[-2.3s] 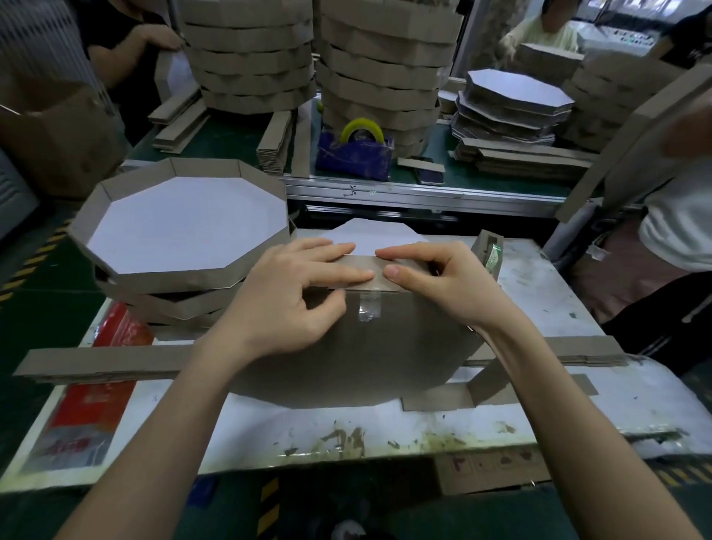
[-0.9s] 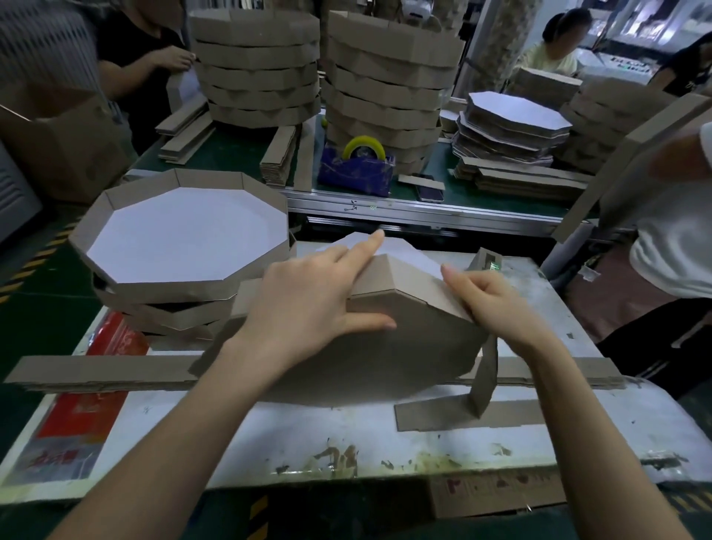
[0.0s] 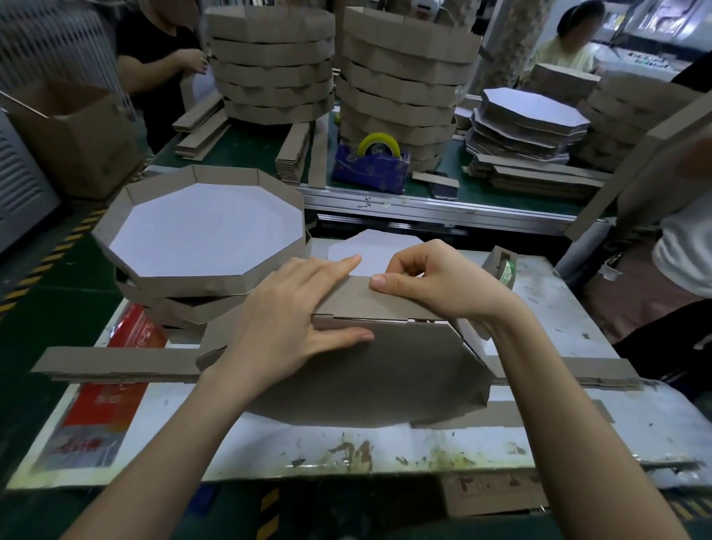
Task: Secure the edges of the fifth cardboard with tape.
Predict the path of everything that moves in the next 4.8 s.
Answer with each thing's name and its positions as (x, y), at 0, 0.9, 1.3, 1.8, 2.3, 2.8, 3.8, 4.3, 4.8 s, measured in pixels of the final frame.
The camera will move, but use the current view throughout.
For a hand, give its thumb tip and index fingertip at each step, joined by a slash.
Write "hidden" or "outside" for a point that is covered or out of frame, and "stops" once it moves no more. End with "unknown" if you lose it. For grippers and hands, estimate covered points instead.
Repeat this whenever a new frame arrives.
octagonal cardboard tray with rim strip: (356, 359) (371, 355) (416, 345) (444, 332) (445, 332) (439, 329) (387, 349) (346, 384) (342, 405)
piece of clear tape: hidden hidden hidden hidden (500, 292) (496, 311) (433, 228) (374, 275) (389, 327)
left hand: (372, 329)/(353, 256) (410, 314)/(409, 295) (485, 302)/(478, 288) (507, 295)/(496, 284) (517, 292)/(503, 281) (503, 286)/(488, 277) (407, 304)/(406, 279) (402, 335)/(356, 239) (391, 349)/(396, 290)
right hand: (368, 277)/(392, 296) (430, 239)/(415, 243) (479, 273)/(472, 270) (489, 306)/(490, 309) (493, 286)/(488, 290) (493, 314)/(488, 324) (441, 223)/(432, 229) (385, 252)/(373, 275) (401, 315)/(381, 334)

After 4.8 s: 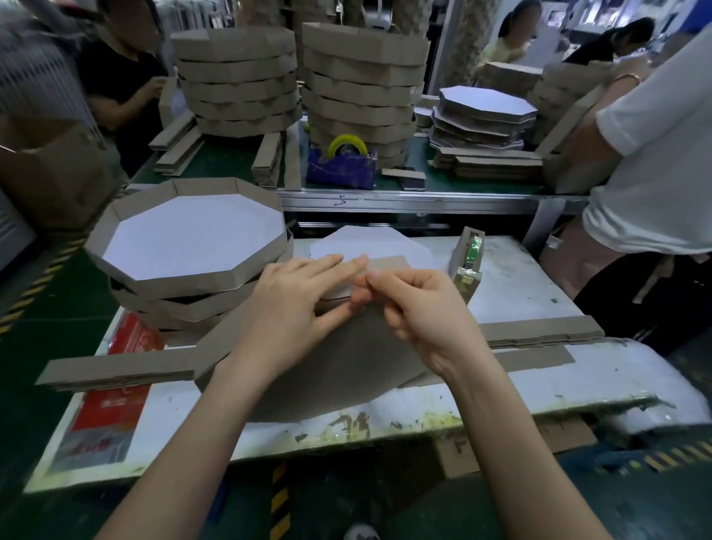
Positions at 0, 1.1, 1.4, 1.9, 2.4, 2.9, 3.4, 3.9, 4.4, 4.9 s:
octagonal cardboard tray with rim strip: (328, 351) (328, 343) (325, 340) (325, 335) (324, 334) (326, 330) (334, 334) (335, 329) (361, 321) (363, 326)
left hand: (363, 299)/(364, 253) (345, 287)/(352, 248) (346, 287)/(353, 247) (346, 282)/(361, 244) (362, 276)/(366, 242) (367, 276)/(365, 239) (367, 296)/(350, 239) (429, 284)/(413, 214) (363, 286)/(347, 229) (368, 294)/(360, 251)
right hand: (370, 272)/(355, 289) (358, 295)/(350, 294) (359, 297)/(353, 306) (357, 289)/(352, 298) (350, 294)/(348, 308) (382, 301)/(382, 333) (353, 259)/(359, 236) (395, 246)/(403, 277) (391, 244)/(396, 258) (378, 259)/(386, 267)

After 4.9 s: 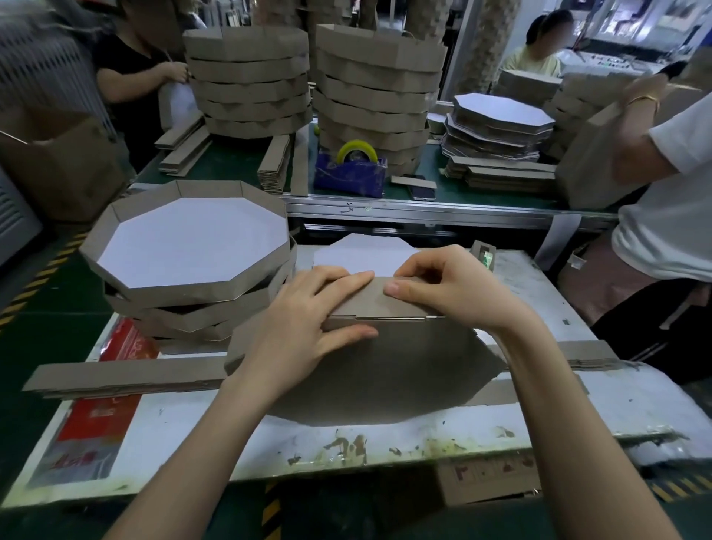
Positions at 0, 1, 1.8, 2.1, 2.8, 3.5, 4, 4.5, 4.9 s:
octagonal cardboard tray with rim strip: (365, 356) (382, 345) (429, 316) (428, 315) (422, 318) (400, 329) (378, 338) (367, 346) (360, 358)
piece of clear tape: hidden hidden hidden hidden (474, 306) (454, 283) (384, 218) (384, 252) (391, 290)
left hand: (372, 324)/(365, 273) (416, 292)/(417, 278) (470, 264)/(462, 257) (468, 262)/(459, 254) (458, 266)/(449, 255) (416, 273)/(406, 260) (395, 294)/(371, 249) (395, 291)/(367, 212) (390, 305)/(391, 244)
right hand: (385, 284)/(393, 292) (441, 234)/(433, 235) (473, 296)/(470, 290) (473, 280)/(468, 281) (474, 309)/(471, 316) (458, 273)/(452, 282) (404, 214)/(389, 215) (408, 244)/(389, 252) (423, 284)/(399, 294)

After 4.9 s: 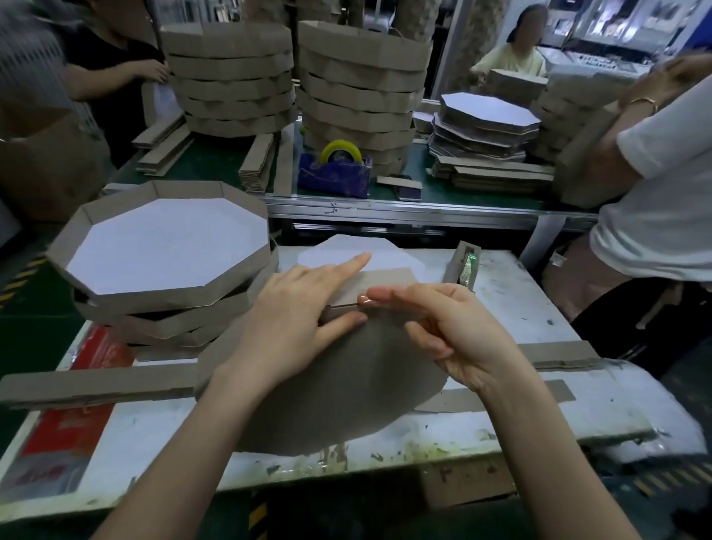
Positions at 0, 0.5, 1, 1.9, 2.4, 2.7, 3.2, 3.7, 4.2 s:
octagonal cardboard tray with rim strip: (332, 370) (334, 371) (333, 368) (331, 363) (332, 359) (336, 359) (349, 353) (352, 374) (347, 371)
left hand: (363, 314)/(364, 251) (357, 314)/(365, 268) (354, 310)/(383, 272) (375, 276)/(372, 268) (366, 302)/(362, 257) (360, 329)/(348, 252) (416, 323)/(397, 254) (342, 339)/(327, 269) (351, 328)/(337, 277)
right hand: (396, 293)/(372, 303) (393, 315)/(370, 325) (387, 316)/(368, 322) (380, 308)/(369, 310) (424, 275)/(400, 290) (409, 260)/(399, 252) (408, 281)/(403, 319) (389, 281)/(379, 272) (378, 287)/(378, 297)

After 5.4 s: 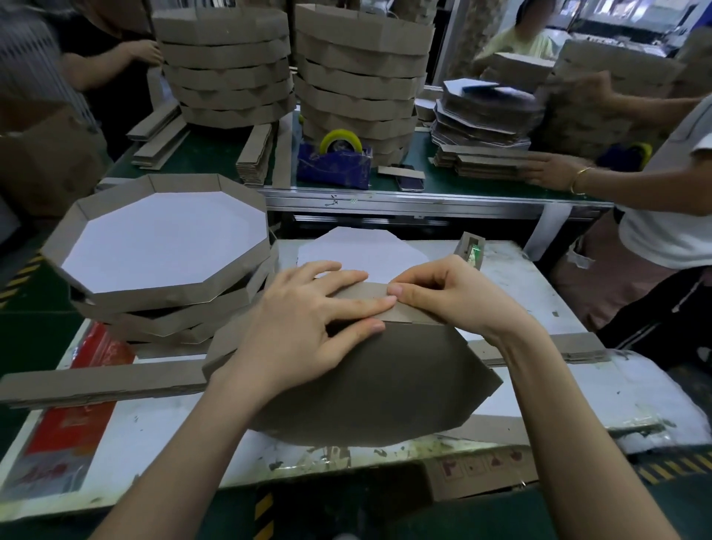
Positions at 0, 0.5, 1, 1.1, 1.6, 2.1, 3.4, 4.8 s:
octagonal cardboard tray with rim strip: (356, 373) (386, 356) (405, 333) (405, 331) (402, 330) (399, 338) (341, 391) (357, 426)
piece of clear tape: hidden hidden hidden hidden (464, 277) (471, 294) (366, 270) (419, 351)
left hand: (379, 316)/(392, 294) (430, 291)/(435, 278) (447, 264)/(444, 258) (440, 265)/(442, 256) (437, 260)/(434, 253) (423, 265)/(424, 256) (371, 328)/(344, 244) (412, 367)/(407, 279)
right hand: (390, 286)/(381, 297) (460, 247)/(451, 250) (462, 279)/(467, 282) (457, 282)/(461, 286) (471, 265)/(466, 273) (465, 300)/(465, 308) (403, 272)/(374, 270) (460, 366)/(432, 371)

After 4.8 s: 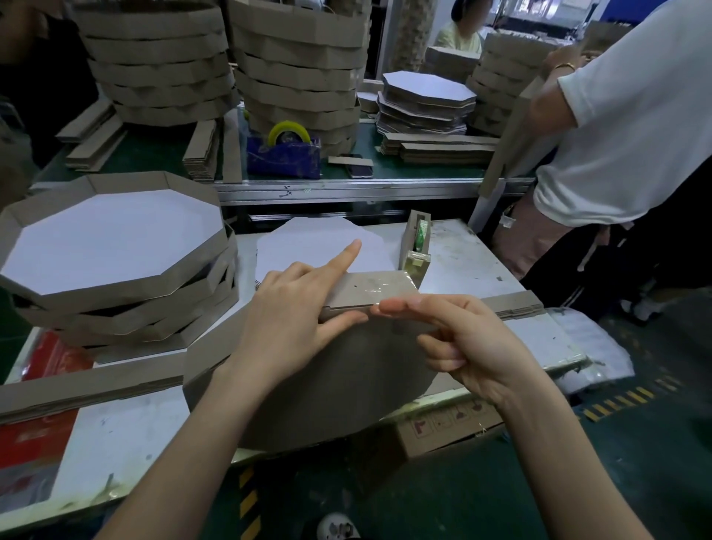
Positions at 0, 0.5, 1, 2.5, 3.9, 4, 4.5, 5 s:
octagonal cardboard tray with rim strip: (323, 370) (324, 367) (327, 365) (295, 323) (293, 319) (294, 319) (296, 315) (301, 319)
piece of clear tape: (370, 298) (373, 302) (380, 302) (326, 263) (322, 271) (325, 269) hidden hidden
left hand: (365, 313)/(354, 239) (363, 300)/(371, 281) (380, 305)/(386, 283) (311, 260)/(320, 239) (341, 253)/(326, 233) (341, 256)/(327, 235) (338, 269)/(318, 220) (338, 282)/(312, 214)
right hand: (405, 306)/(383, 314) (399, 309)/(382, 314) (387, 323)/(377, 327) (349, 302)/(332, 305) (324, 274)/(323, 293) (323, 277)/(324, 296) (375, 237)/(365, 262) (331, 225)/(333, 246)

